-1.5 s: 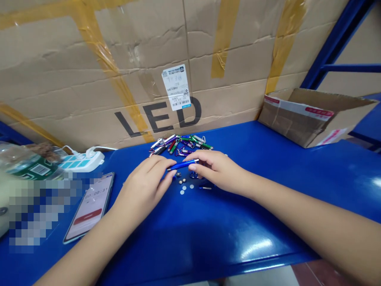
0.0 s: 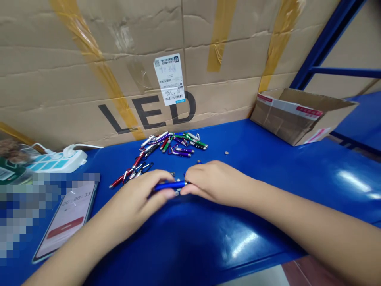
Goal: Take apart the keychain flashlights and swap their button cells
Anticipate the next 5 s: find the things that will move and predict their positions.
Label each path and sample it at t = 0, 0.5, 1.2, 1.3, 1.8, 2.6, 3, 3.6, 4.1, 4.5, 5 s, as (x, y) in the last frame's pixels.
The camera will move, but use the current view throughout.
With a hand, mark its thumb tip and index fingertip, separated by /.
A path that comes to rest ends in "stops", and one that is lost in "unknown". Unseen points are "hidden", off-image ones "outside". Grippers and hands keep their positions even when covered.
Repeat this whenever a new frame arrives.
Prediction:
blue keychain flashlight: (170, 186) (174, 195) (162, 189) (163, 189) (161, 185) (168, 194) (165, 195) (157, 184) (161, 190) (158, 187) (159, 187)
left hand: (175, 191)/(169, 194) (176, 191)/(182, 196) (181, 185)/(179, 191) (182, 188)/(180, 192) (177, 182)/(179, 186) (168, 194)/(175, 189) (165, 195)/(174, 187) (168, 183)/(172, 181) (181, 188)/(181, 183) (174, 180)/(176, 184) (175, 182)/(177, 186)
right hand: (178, 195)/(192, 190) (179, 207)/(191, 190) (175, 194)/(185, 191) (174, 194)/(185, 190) (182, 181)/(182, 182) (185, 192)/(182, 191) (183, 193)/(180, 191) (192, 178)/(184, 172) (184, 184)/(184, 181) (183, 183)/(181, 176) (185, 187)/(186, 182)

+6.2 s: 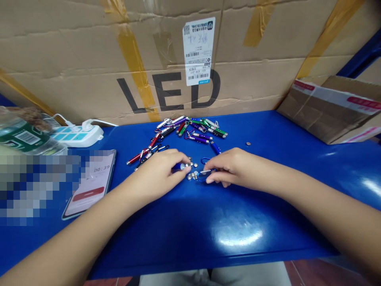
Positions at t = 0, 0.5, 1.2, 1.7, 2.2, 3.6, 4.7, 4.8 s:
blue keychain flashlight: (180, 167) (177, 166) (174, 176) (178, 180) (178, 180) hidden hidden hidden
blue keychain flashlight: (215, 148) (215, 148) (215, 148) (216, 145) (206, 150) (199, 167) (204, 185) (204, 184)
blue carabiner clip: (205, 172) (214, 171) stops
left hand: (191, 168)/(192, 169) (180, 170)/(183, 164) (176, 175)/(178, 171) (207, 141)/(212, 139) (203, 154)/(195, 152) (196, 156)/(184, 179) (215, 188)/(195, 199) (214, 185)/(196, 196)
right hand: (205, 181)/(205, 180) (217, 175)/(214, 172) (225, 140)/(221, 137) (219, 148)/(225, 151) (214, 156)/(208, 154) (211, 167)/(224, 173) (213, 165)/(225, 172) (214, 164)/(226, 169)

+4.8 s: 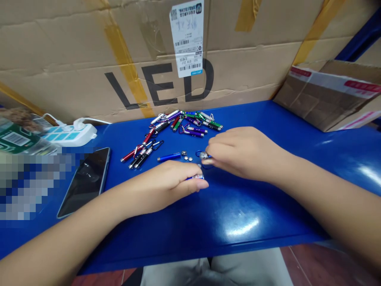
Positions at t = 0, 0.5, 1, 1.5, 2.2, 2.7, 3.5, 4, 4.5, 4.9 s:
blue keychain flashlight: (196, 177) (186, 175) (187, 176) (181, 171) (185, 165) (186, 163) (192, 166) (192, 167) (190, 155) (193, 152)
blue carabiner clip: hidden hidden hidden hidden (206, 163) (202, 161) (199, 166) (197, 167) (197, 147) (200, 146)
silver flashlight end cap: (204, 156) (206, 144) (206, 146) (207, 147) hidden hidden hidden hidden hidden hidden
left hand: (206, 178)/(189, 190) (188, 177)/(188, 178) (188, 179)/(185, 174) (183, 172)/(181, 170) (192, 167)/(192, 162) (190, 166)/(191, 161) (190, 167)/(189, 164) (191, 163)/(189, 160) (196, 156)/(188, 163) (199, 153)/(189, 167)
right hand: (206, 157)/(219, 162) (204, 149)/(221, 153) (204, 152)/(221, 155) (205, 152)/(222, 156) (199, 174)/(212, 170) (200, 164)/(210, 165) (196, 171)/(207, 174) (196, 172)/(207, 177) (201, 141)/(215, 163) (201, 142)/(208, 161)

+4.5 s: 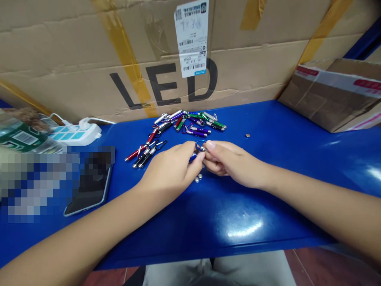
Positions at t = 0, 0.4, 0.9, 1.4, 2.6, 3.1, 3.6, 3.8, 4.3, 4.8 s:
blue keychain flashlight: (194, 155) (197, 152) (182, 154) (177, 155) hidden (179, 161) (196, 161) (195, 159) (190, 155) (185, 150)
blue carabiner clip: (201, 147) (204, 145) (212, 138) (216, 148) hidden (218, 146) stops
left hand: (200, 155)/(192, 163) (203, 153)/(193, 167) (185, 159)/(179, 157) (185, 158)/(180, 157) (179, 177)/(178, 178) (186, 167)/(184, 163) (202, 168)/(201, 163) (202, 166)/(201, 162) (194, 161)/(194, 155) (191, 155)/(190, 148)
right hand: (206, 140)/(219, 163) (205, 142)/(211, 161) (211, 137)/(221, 149) (215, 148)/(209, 151) (203, 176)/(198, 176) (203, 174)/(200, 178) (206, 152)/(206, 154) (206, 152)/(206, 157) (208, 154)/(208, 151) (199, 183)/(196, 179)

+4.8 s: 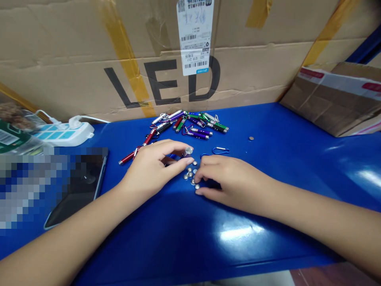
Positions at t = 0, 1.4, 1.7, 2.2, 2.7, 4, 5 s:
blue keychain flashlight: (186, 153) (193, 162) (195, 162) (193, 162) (189, 153) (195, 163) (191, 157)
silver button cell: (197, 187) (198, 158) (199, 160) hidden hidden hidden hidden
left hand: (193, 159)/(191, 151) (196, 168)/(201, 163) (196, 168)/(201, 162) (196, 167)/(200, 161) (193, 160)/(194, 152) (198, 170)/(202, 165) (197, 163)/(196, 156)
right hand: (201, 189)/(197, 185) (203, 159)/(200, 164) (206, 158)/(202, 157) (211, 163)/(197, 161) (210, 161)/(203, 155) (201, 161)/(203, 165) (221, 170)/(219, 168)

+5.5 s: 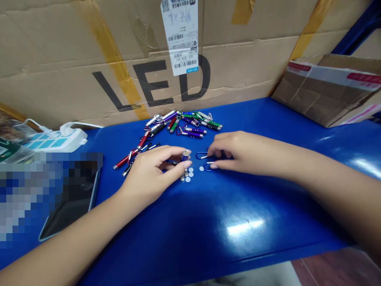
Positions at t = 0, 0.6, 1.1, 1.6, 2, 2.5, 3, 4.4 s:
blue keychain flashlight: (185, 156) (172, 144) (173, 143) (178, 149) (180, 154) (182, 159) (184, 158) (184, 153)
silver flashlight end cap: hidden (183, 156) (188, 150) (192, 144) (197, 151) (195, 155) (196, 155) (194, 150)
left hand: (191, 162)/(190, 154) (180, 149)/(178, 140) (181, 147)/(178, 138) (184, 153)/(184, 145) (184, 159)/(190, 150) (188, 162)/(194, 153) (188, 162)/(195, 154) (188, 155)/(193, 152)
right hand: (213, 162)/(211, 158) (216, 147)/(212, 146) (188, 156)/(176, 157) (194, 147)/(189, 142) (200, 151)/(190, 150) (198, 156)/(197, 161) (194, 156)/(197, 160) (192, 152)/(198, 157)

